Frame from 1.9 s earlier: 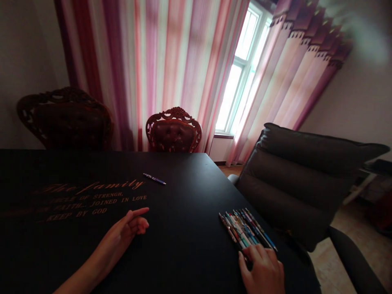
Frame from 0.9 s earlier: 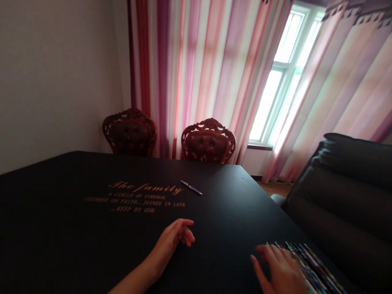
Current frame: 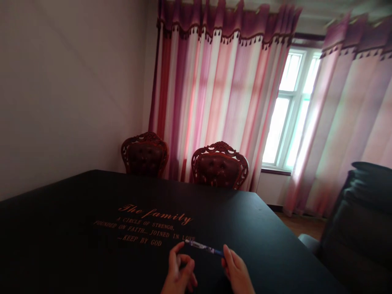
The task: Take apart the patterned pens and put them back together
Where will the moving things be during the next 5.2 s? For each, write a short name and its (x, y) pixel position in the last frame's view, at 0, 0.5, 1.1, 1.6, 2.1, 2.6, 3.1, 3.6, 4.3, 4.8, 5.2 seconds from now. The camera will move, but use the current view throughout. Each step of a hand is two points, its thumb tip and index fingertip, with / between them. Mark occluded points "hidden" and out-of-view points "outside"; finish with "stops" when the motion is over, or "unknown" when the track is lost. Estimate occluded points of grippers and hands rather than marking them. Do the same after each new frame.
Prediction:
purple patterned pen (barrel): (201, 247) (205, 272) (202, 269) (201, 272) (201, 273) (190, 261) (186, 271) (184, 268) (188, 269) stops
thin black ink refill: hidden hidden hidden hidden hidden (211, 265) (217, 263) (202, 280) stops
blue pen grip sleeve: hidden hidden hidden hidden hidden (230, 267) (233, 267) (219, 278) (236, 263) (208, 289) (205, 293)
white pen tip section: hidden hidden hidden hidden hidden (224, 266) (227, 265) (213, 278) (229, 263) (201, 288) (216, 292)
left hand: (190, 258)/(185, 245) (199, 265)/(197, 276) (194, 263)/(193, 268) (194, 265)/(193, 267) (194, 266)/(193, 268) (185, 257)/(185, 259) (186, 271)/(187, 269) (180, 271)/(182, 266) (187, 283)/(186, 285) (199, 291)/outside outside
right hand: (223, 245)/(222, 265) (228, 265)/(230, 290) (226, 266)/(225, 284) (223, 270)/(221, 272) (223, 272)/(218, 273) (232, 268)/(231, 268) (234, 266)/(234, 269) (222, 282)/(220, 276) (238, 261)/(236, 262) (215, 293)/(212, 286) outside/(210, 293)

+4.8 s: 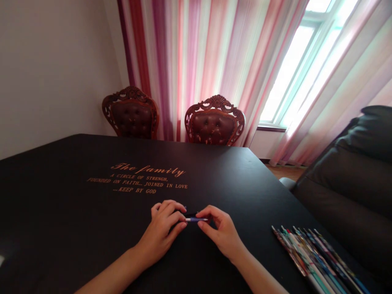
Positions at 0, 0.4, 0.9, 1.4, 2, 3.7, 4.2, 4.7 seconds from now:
blue pen grip sleeve: (194, 220) (191, 223) (190, 226) (190, 223) (194, 226) (182, 221) stops
white pen tip section: (188, 220) (201, 221) (200, 225) (199, 223) hidden (203, 225) stops
left hand: (185, 223)/(188, 225) (186, 225)/(186, 233) (186, 226)/(184, 237) (184, 226)/(187, 225) (189, 231)/(189, 232) (161, 200)/(166, 196) (162, 200)/(168, 198) (179, 218)/(183, 212)
right hand: (200, 222)/(197, 218) (196, 226)/(195, 223) (193, 229)/(192, 227) (194, 227)/(197, 224) (196, 227)/(200, 230) unknown

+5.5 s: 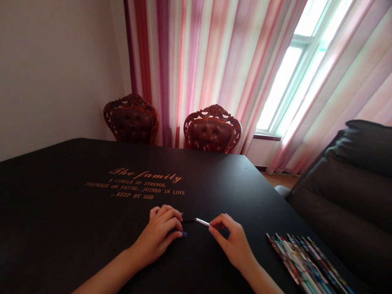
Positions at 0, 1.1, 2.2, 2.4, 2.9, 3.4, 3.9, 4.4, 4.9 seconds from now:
blue pen grip sleeve: (184, 234) (184, 227) (191, 232) (191, 233) (213, 214) (220, 213) (218, 217) (210, 223) (209, 221)
white pen tip section: (203, 222) (195, 229) (181, 230) (181, 231) (206, 213) (213, 212) (211, 216) (202, 224) (201, 220)
left hand: (181, 232)/(182, 234) (180, 227)/(181, 229) (189, 232)/(187, 231) (191, 234)/(189, 234) (174, 223)/(175, 222) (174, 221)/(174, 224) (175, 222)/(175, 227) (177, 226)/(178, 230) (177, 221)/(178, 209)
right hand: (212, 227)/(211, 230) (206, 234)/(204, 237) (195, 235)/(196, 236) (195, 235)/(195, 236) (219, 217)/(218, 215) (227, 214)/(225, 213) (224, 216)/(223, 215) (217, 222)/(215, 220) (216, 222)/(214, 219)

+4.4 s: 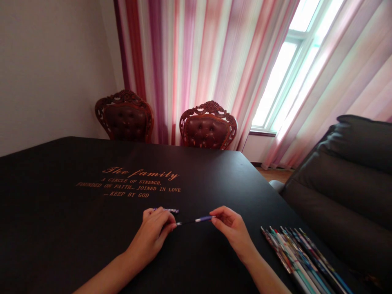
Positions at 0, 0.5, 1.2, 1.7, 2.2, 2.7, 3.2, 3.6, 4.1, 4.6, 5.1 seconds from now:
purple patterned pen (barrel): (172, 211) (170, 211) (173, 211) (176, 217) (178, 223) (181, 225) (184, 226) (184, 224) (186, 229) (185, 230) (186, 219)
thin black ink refill: (189, 222) (188, 216) (198, 209) (195, 214) (191, 221) hidden hidden hidden hidden hidden hidden
blue pen grip sleeve: (206, 219) (204, 217) (212, 210) (208, 214) (204, 219) hidden hidden hidden hidden hidden hidden
white pen tip section: (198, 220) (196, 216) (205, 210) (201, 214) (196, 220) hidden hidden hidden hidden hidden hidden
left hand: (173, 223)/(174, 228) (172, 219)/(173, 207) (168, 214)/(169, 213) (171, 218)/(172, 216) (174, 224)/(175, 224) (177, 226)/(178, 228) (179, 229)/(179, 228) (178, 226)/(177, 225) (180, 228)/(179, 229) (179, 230)/(179, 228) (166, 205)/(179, 208)
right hand: (212, 218)/(211, 216) (211, 218)/(210, 215) (219, 212)/(218, 209) (215, 216)/(214, 213) (211, 221)/(209, 217) (206, 224)/(205, 221) (209, 216)/(209, 240) (206, 221)/(207, 229) (207, 220)/(211, 241) (206, 222)/(211, 242) (210, 215)/(208, 226)

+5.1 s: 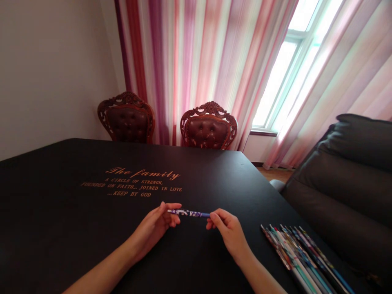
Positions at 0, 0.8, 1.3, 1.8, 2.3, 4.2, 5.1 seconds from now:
bunch of patterned pens: (299, 256) (299, 256) (299, 256) (299, 256) (299, 256) hidden (286, 245)
left hand: (167, 203)/(181, 206) (171, 210)/(182, 209) (169, 204)/(178, 210) (175, 215)/(180, 211) (176, 214)/(183, 204) (183, 217)/(187, 213) (180, 220)/(186, 217)
right hand: (211, 213)/(209, 224) (207, 218)/(203, 232) (205, 220)/(204, 229) (205, 222)/(205, 234) (208, 220)/(205, 217) unknown

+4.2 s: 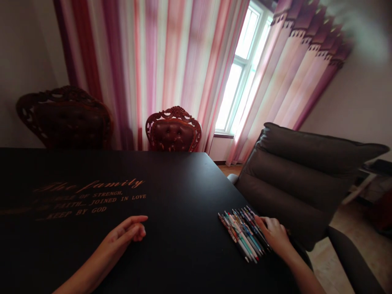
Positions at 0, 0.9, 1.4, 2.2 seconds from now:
bunch of patterned pens: hidden (237, 226) (226, 209) (141, 177)
left hand: (142, 225)/(148, 219) (138, 228)/(147, 224) (141, 230)/(147, 226) (139, 234)/(145, 228)

